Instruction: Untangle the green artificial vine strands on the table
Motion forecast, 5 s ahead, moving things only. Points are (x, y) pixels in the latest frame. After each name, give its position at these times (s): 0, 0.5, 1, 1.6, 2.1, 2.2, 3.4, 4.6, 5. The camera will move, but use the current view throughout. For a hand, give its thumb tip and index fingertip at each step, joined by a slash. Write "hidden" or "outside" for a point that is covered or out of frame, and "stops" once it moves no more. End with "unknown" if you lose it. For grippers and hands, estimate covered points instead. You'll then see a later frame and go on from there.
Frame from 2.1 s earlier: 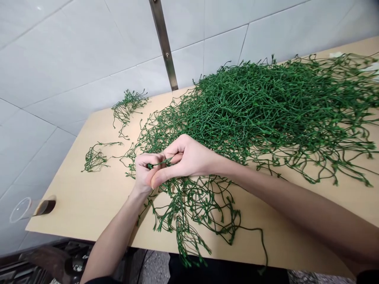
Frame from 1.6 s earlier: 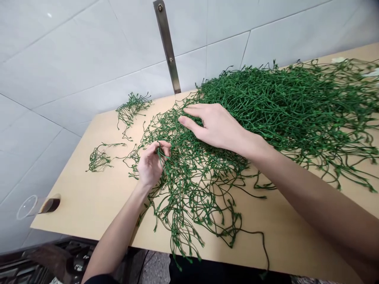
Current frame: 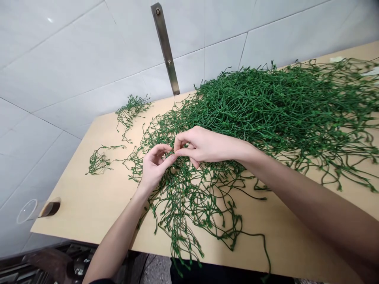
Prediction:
green artificial vine sprig: (170, 154) (171, 157) (173, 153) (172, 154) (173, 160) (173, 161) (163, 165) (168, 153) (169, 151)
left hand: (176, 155)/(171, 150) (177, 158)/(172, 150) (177, 156)/(173, 154) (180, 159)/(174, 154) (173, 155)/(175, 165) (172, 157)/(174, 170) (167, 182)/(155, 181) (165, 147)/(170, 149) (169, 149)/(168, 150)
right hand: (178, 154)/(177, 157) (177, 158)/(178, 159) (180, 150)/(175, 151) (181, 151)/(185, 156) (178, 154)/(179, 159) (178, 155)/(180, 161) (164, 201)/(182, 164) (179, 143)/(178, 150) (173, 149)/(179, 156)

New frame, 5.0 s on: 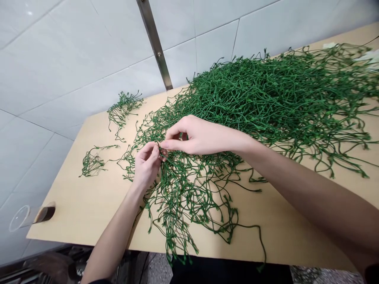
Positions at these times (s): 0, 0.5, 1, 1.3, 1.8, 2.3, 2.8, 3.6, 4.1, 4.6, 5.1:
green artificial vine sprig: (160, 150) (160, 150) (160, 148) (160, 149) (162, 150) (160, 156) (155, 164) (150, 151) (157, 153) (158, 151) (162, 151)
left hand: (160, 148)/(161, 148) (163, 152)/(156, 155) (162, 151)/(157, 149) (161, 151)/(156, 149) (166, 151)/(160, 151) (155, 153)/(156, 169) (141, 174)/(157, 178) (147, 140)/(154, 150) (154, 146)/(161, 143) (161, 151)/(158, 148) (165, 152)/(161, 150)
right hand: (164, 148)/(171, 154) (166, 153)/(172, 155) (166, 146)/(170, 153) (168, 151)/(169, 154) (174, 148)/(180, 156) (162, 155)/(177, 165) (140, 195)/(173, 162) (158, 139)/(165, 144) (161, 160)/(168, 165) (163, 153)/(172, 154) (167, 156)/(170, 150)

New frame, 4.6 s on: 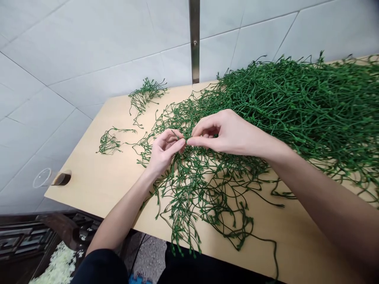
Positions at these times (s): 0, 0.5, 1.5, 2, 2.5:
left hand: (185, 141)/(182, 139) (189, 144)/(184, 141) (193, 147)/(183, 142) (192, 146)/(181, 142) (194, 149)/(181, 143)
right hand: (189, 144)/(196, 147) (191, 148)/(195, 143) (198, 148)/(195, 151) stops

